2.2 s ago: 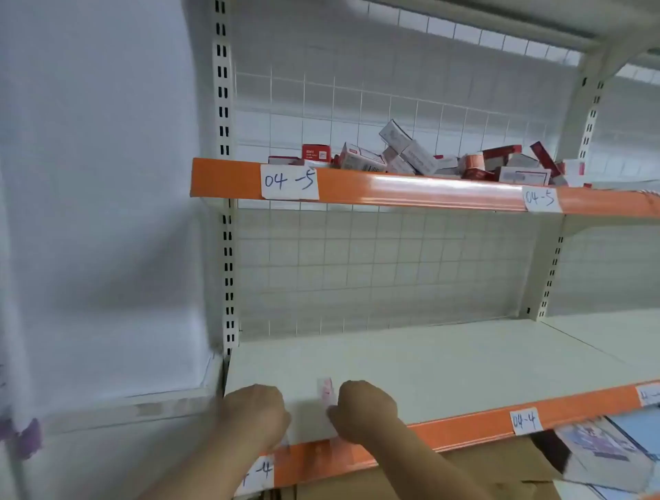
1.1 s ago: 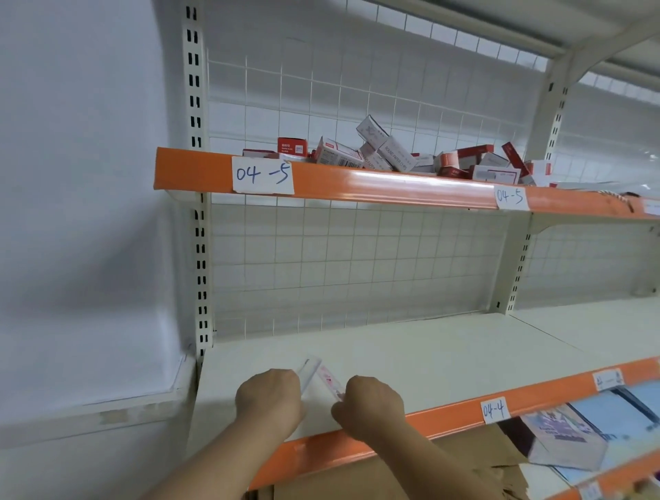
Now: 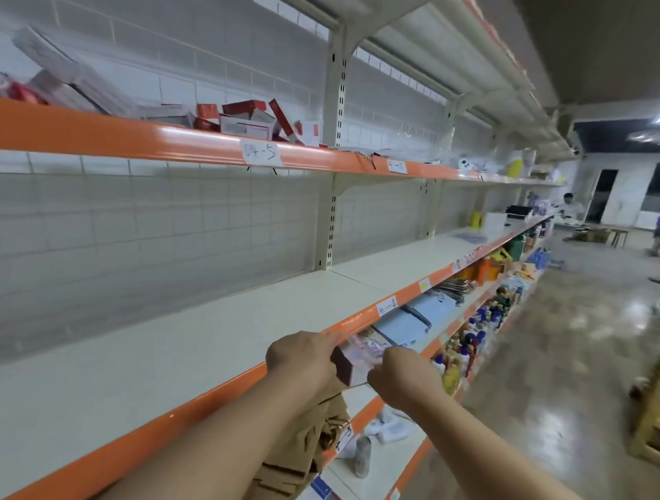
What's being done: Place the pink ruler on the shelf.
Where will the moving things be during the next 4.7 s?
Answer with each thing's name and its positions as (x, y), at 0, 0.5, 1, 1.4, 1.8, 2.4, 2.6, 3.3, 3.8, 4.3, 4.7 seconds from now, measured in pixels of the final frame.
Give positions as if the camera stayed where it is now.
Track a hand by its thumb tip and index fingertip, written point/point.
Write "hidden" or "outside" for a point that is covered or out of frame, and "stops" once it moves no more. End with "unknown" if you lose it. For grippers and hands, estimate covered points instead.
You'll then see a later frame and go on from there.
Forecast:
pink ruler: (368, 359) (459, 319) (461, 280) (468, 267) (479, 256) (492, 248) (490, 243) (468, 236) (458, 248) stops
gray ruler: (333, 339) (422, 306) (434, 267) (443, 257) (460, 248) (472, 243) (469, 236) (454, 238) (447, 256) stops
left hand: (321, 350)/(340, 327) (422, 318)/(410, 315) (428, 274)/(430, 274) (437, 261)/(438, 263) (453, 254)/(458, 253) (471, 247)/(469, 246) (467, 241)/(466, 240) (451, 241)/(450, 242) (446, 255)/(441, 257) (444, 258)/(438, 259) (447, 262)/(436, 261)
right hand: (380, 369)/(390, 374) (472, 328)/(482, 331) (470, 286)/(477, 289) (475, 272)/(481, 274) (484, 260)/(494, 262) (496, 252)/(502, 255) (493, 246)/(500, 248) (471, 239)/(473, 240) (462, 247)/(459, 249) stops

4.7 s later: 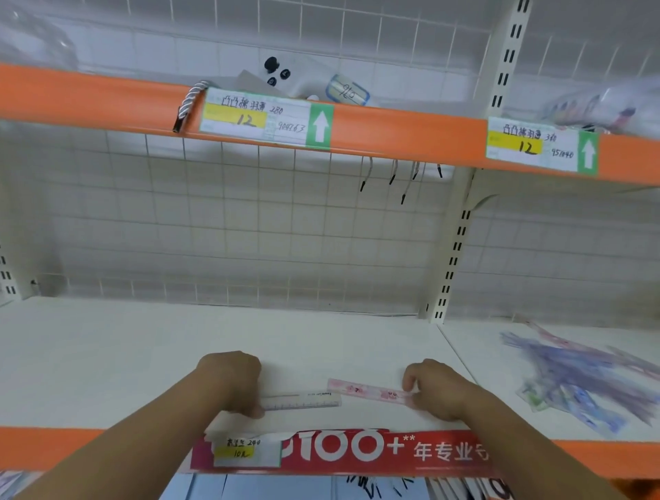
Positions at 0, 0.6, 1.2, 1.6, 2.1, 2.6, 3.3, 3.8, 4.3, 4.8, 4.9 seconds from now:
pink ruler: (374, 393) (376, 388) (368, 375) (343, 352) (339, 347) (361, 334) (367, 334) stops
gray ruler: (290, 402) (300, 401) (301, 401) (301, 403) (304, 403) (303, 403) (303, 402) (314, 386) (316, 368) (279, 348) (276, 346)
left hand: (264, 411)/(249, 387) (295, 415)/(280, 389) (296, 420)/(281, 391) (297, 423)/(278, 393) (299, 422)/(278, 391) (297, 420)/(277, 391) (299, 423)/(277, 395) (275, 423)/(259, 388) (285, 424)/(262, 404) (280, 418)/(262, 399) (278, 416)/(263, 396)
right hand: (402, 396)/(400, 387) (402, 393)/(395, 385) (380, 376)/(375, 365) (356, 350)/(356, 342) (352, 345)/(363, 363) (372, 334)/(366, 337) (317, 380)/(319, 374) (348, 386)/(353, 378) (335, 370)/(340, 379) (296, 353)/(297, 357) (295, 350)/(294, 355)

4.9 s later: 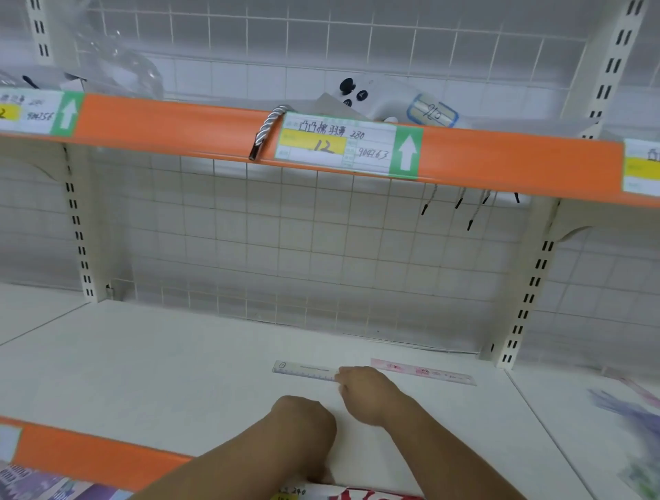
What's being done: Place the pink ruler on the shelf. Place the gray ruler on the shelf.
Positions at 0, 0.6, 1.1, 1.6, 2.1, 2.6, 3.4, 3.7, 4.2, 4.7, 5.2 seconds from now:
translucent purple-blue ruler: hidden hidden hidden hidden hidden hidden hidden hidden outside outside (628, 435)
left hand: (325, 461)/(309, 433) (327, 463)/(310, 429) (345, 420)/(329, 406) (397, 430)/(378, 413) (566, 468)/(527, 447) outside/(623, 472) outside/(642, 462) (656, 477)/(626, 452) (658, 465)/(624, 439) (632, 452)/(609, 432) (597, 436)/(579, 421)
right hand: (343, 383)/(340, 387) (336, 389)/(335, 368) (365, 409)/(388, 429) (417, 430)/(442, 452) (578, 460)/(608, 481) outside outside outside outside outside outside

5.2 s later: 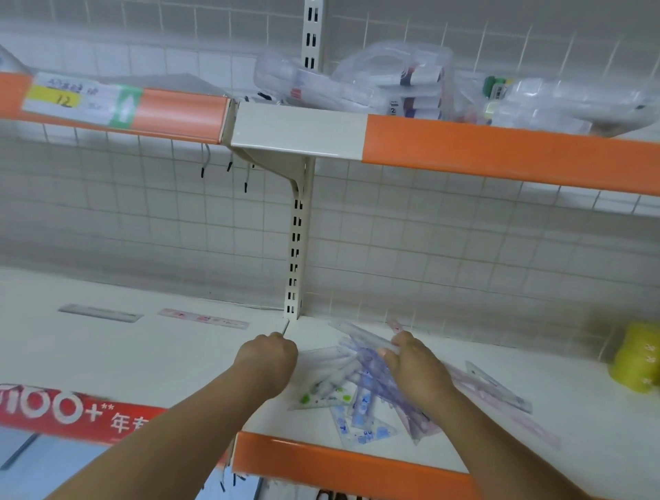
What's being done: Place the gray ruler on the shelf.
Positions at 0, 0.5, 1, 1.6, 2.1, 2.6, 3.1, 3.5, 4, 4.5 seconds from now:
translucent blue ruler: (377, 341) (340, 361) (232, 361) (130, 343) (102, 312) (4, 322) outside (23, 339) (28, 342) (37, 325)
translucent purple-blue ruler: (311, 358) (277, 366) (158, 366) (41, 356) (37, 335) outside outside outside outside outside
left hand: (273, 355)/(278, 348) (242, 372)/(242, 364) (113, 370)/(122, 363) outside/(5, 350) (7, 331)/(14, 325) outside outside outside outside outside
right hand: (383, 346)/(391, 346) (346, 364)/(362, 365) (248, 367)/(270, 370) (147, 347)/(173, 343) (119, 318)/(144, 312) (25, 330)/(54, 327) (15, 336)/(47, 328) (43, 342)/(72, 333) (50, 348)/(74, 337) (64, 336)/(73, 329)

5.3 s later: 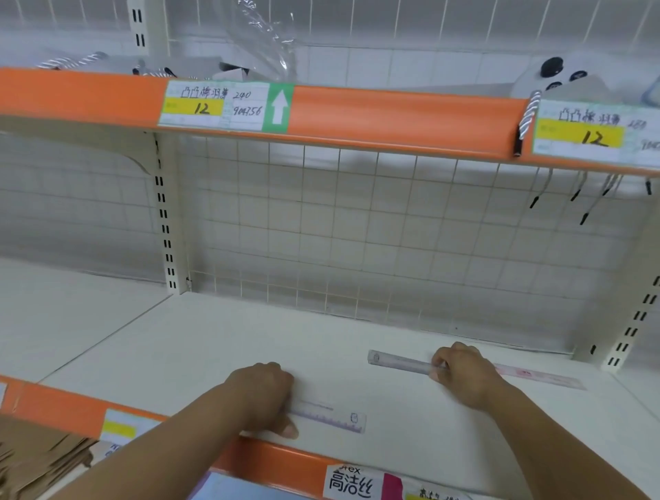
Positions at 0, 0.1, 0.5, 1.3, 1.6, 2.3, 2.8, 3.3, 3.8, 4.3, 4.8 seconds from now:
translucent blue ruler: (411, 365) (412, 365) (410, 362) (404, 353) (403, 352) (404, 353) (404, 353) (404, 353) (404, 353) (404, 353) hidden
translucent purple-blue ruler: (312, 411) (313, 412) (313, 411) (313, 411) (313, 412) (336, 405) (364, 389) (370, 398) (371, 396) (369, 381) (398, 347)
right hand: (428, 367)/(430, 363) (428, 367)/(430, 362) (428, 360)/(430, 363) (423, 352)/(419, 356) (410, 345)/(408, 344) (374, 409)/(374, 391) (395, 385)/(383, 385) (384, 403)/(385, 401) (393, 397)/(391, 389) (392, 390)/(368, 378) (403, 344)/(397, 339)

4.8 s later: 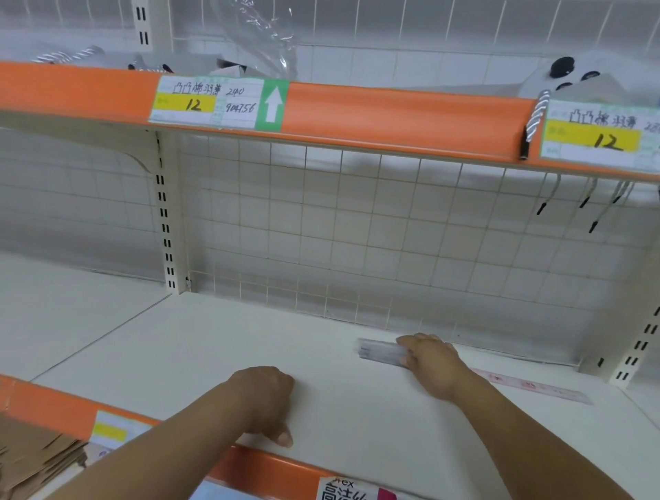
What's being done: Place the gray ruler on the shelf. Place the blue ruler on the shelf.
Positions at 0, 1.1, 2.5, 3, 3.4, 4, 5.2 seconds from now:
left hand: (289, 434)/(283, 391) (286, 435)/(280, 394) (380, 415)/(364, 397) (587, 488)/(543, 461) outside outside outside
right hand: (402, 352)/(396, 345) (402, 357)/(403, 355) (467, 431)/(485, 448) outside outside outside outside

